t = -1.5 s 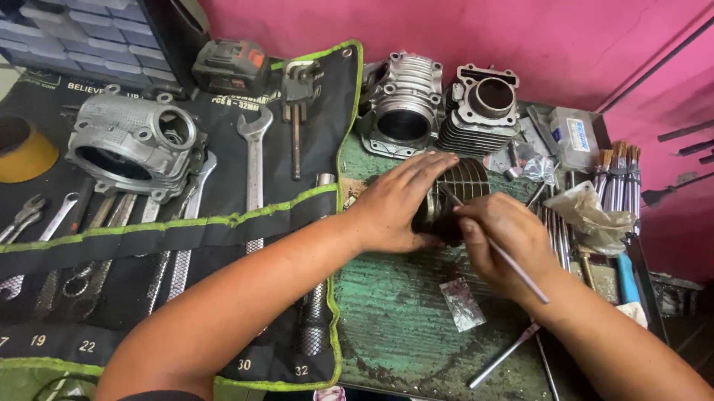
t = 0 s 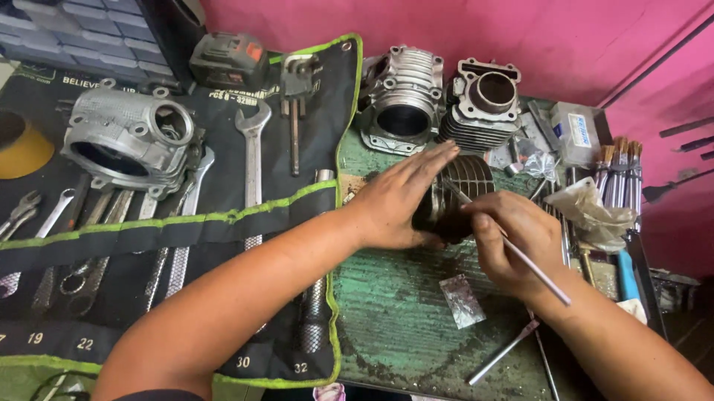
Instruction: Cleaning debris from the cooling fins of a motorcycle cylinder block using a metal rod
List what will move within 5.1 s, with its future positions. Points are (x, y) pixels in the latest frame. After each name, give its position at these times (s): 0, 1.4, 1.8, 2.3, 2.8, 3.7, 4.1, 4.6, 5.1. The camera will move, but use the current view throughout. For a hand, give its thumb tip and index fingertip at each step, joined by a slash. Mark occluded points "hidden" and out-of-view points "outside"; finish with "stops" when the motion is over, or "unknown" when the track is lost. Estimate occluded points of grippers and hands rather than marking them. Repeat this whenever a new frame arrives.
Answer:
dark finned cylinder block: (457, 197) (441, 193) (436, 175) (443, 189) stops
thin metal rod: (509, 244) (570, 238) (513, 259) (506, 257) (503, 263) (483, 280) (475, 274) (472, 272) (480, 284)
left hand: (432, 239)/(452, 148) (445, 195)/(421, 140) (432, 168)/(402, 134) (429, 172)/(426, 142) (435, 234)/(458, 172) (425, 231)/(461, 167) (426, 234)/(458, 167) (425, 234)/(458, 170) (420, 232)/(459, 172)
right hand: (477, 211)/(459, 211) (525, 213)/(512, 197) (486, 244)/(481, 222) (484, 247)/(475, 225) (478, 248)/(473, 230) (455, 259)/(449, 244) (456, 253)/(447, 239) (446, 255)/(443, 240) (450, 256)/(443, 236)

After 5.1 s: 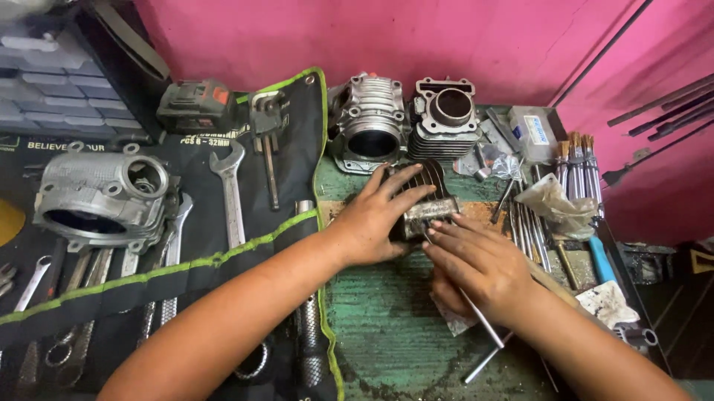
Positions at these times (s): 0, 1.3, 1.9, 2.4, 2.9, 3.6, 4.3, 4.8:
thin metal rod: (463, 292) (510, 243) (501, 270) (492, 280) (489, 269) (494, 271) (506, 281) (498, 273)
left hand: (402, 247)/(429, 186) (415, 243)/(431, 176) (422, 237)/(430, 178) stops
right hand: (432, 269)/(423, 250) (468, 227)/(462, 216) (470, 244)/(459, 235) (461, 253)/(450, 242) (465, 241)/(456, 233) (465, 242)/(456, 234) (466, 252)/(461, 243) (461, 249)/(461, 237)

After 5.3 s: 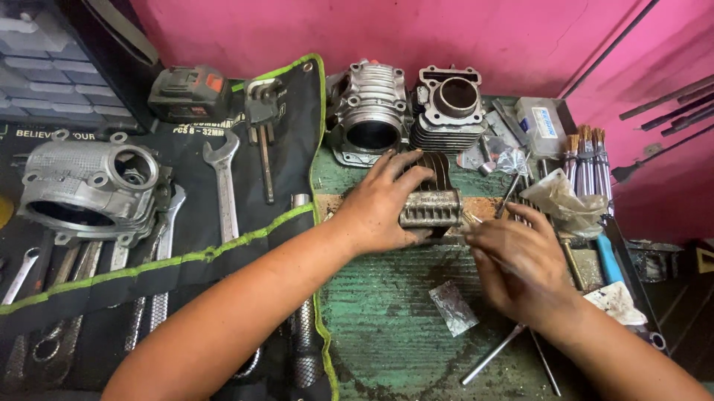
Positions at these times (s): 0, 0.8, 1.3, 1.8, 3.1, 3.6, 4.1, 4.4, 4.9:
dark finned cylinder block: (428, 198) (428, 199) (428, 199) (427, 199) (428, 198) (427, 200) (431, 219) stops
thin metal rod: (504, 265) (505, 300) (500, 294) (502, 284) (499, 288) (480, 276) (502, 283) (486, 281) (495, 284)
left hand: (424, 240)/(431, 177) (421, 238)/(431, 174) (422, 236)/(431, 175) (422, 237)/(429, 173) (422, 236)/(431, 173) (429, 234)/(434, 184) (440, 221)/(436, 180) (431, 193)/(436, 165) (433, 196)/(446, 170)
right hand: (467, 248)/(464, 242) (468, 268)/(472, 261) (465, 262)/(466, 253) (474, 258)/(473, 248) (469, 257)/(471, 254) (462, 250)/(452, 237) (471, 255)/(467, 244) (464, 255)/(456, 239) (469, 261)/(460, 243)

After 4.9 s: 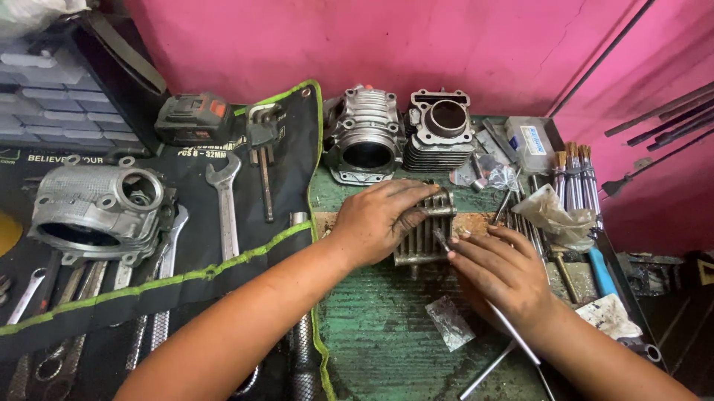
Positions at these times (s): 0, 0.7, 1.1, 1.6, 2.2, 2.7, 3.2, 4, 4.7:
thin metal rod: (486, 297) (460, 321) (462, 320) (455, 321) (450, 317) (454, 319) (454, 307) (464, 293) (474, 298)
left hand: (425, 212)/(436, 188) (427, 213)/(431, 188) (428, 211)/(429, 186) (425, 206)/(424, 182) (428, 204)/(425, 182) (428, 204)/(425, 181) (426, 211)/(427, 179) (408, 255)/(433, 192) (415, 277)/(457, 207)
right hand: (461, 275)/(452, 258) (430, 304)/(418, 288) (438, 301)/(420, 288) (434, 303)/(416, 292) (428, 298)/(409, 284) (431, 299)/(413, 285) (435, 296)/(417, 273) (450, 272)/(425, 261) (453, 286)/(437, 266)

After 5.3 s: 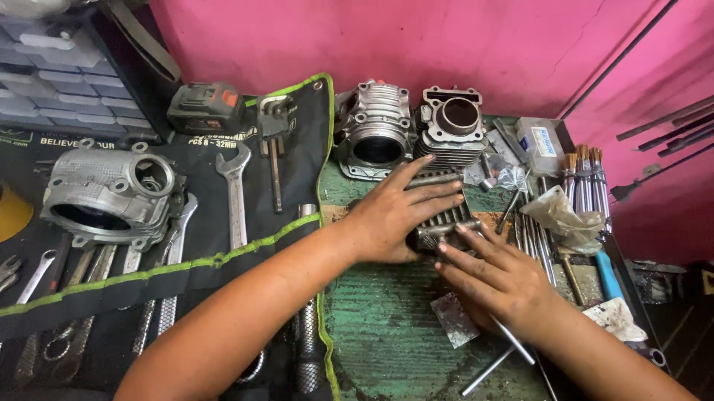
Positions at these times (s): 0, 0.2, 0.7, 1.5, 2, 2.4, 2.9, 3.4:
thin metal rod: (483, 305) (483, 311) (473, 306) (495, 306) (495, 293) (499, 295) (493, 296) (501, 300)
left hand: (422, 257)/(459, 196) (431, 250)/(460, 195) (427, 246)/(458, 191) (411, 245)/(462, 196) stops
right hand: (455, 287)/(440, 268) (456, 283)/(438, 268) (449, 280)/(435, 257) (456, 275)/(449, 265) (464, 256)/(453, 252) (461, 262)/(453, 253) stops

